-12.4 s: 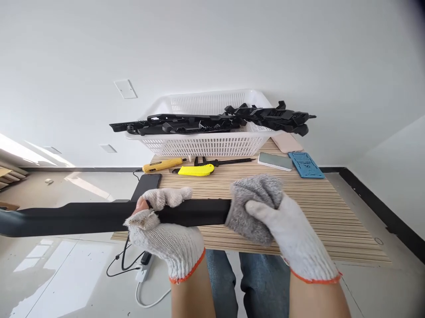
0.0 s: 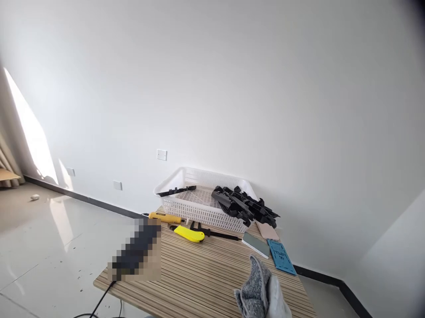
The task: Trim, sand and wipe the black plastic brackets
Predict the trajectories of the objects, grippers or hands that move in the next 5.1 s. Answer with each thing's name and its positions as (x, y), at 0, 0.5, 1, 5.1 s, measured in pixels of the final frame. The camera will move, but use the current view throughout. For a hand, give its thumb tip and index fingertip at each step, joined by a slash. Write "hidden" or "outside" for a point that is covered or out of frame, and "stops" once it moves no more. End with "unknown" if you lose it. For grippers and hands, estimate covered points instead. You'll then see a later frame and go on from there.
grey cleaning cloth: (254, 290) (251, 287) (249, 279) hidden
long black plastic bracket with tabs: hidden outside outside (218, 271)

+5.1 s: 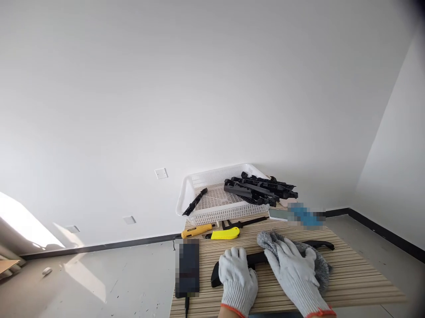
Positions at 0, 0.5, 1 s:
grey cleaning cloth: hidden (271, 251) (328, 251)

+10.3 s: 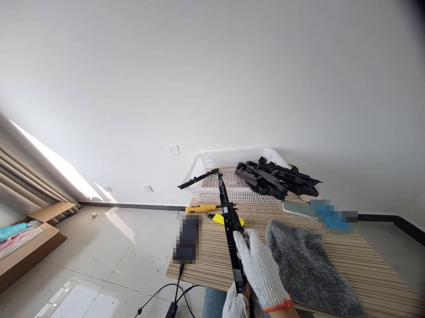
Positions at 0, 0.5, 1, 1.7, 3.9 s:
long black plastic bracket with tabs: hidden (230, 236) (227, 231) (232, 205) (302, 158)
black caliper: (240, 230) (239, 231) (252, 220) (247, 237) (284, 238)
right hand: (237, 237)/(238, 238) (233, 233)/(233, 237) (249, 242)/(249, 229) (248, 258)/(240, 244) (300, 163)/(304, 165)

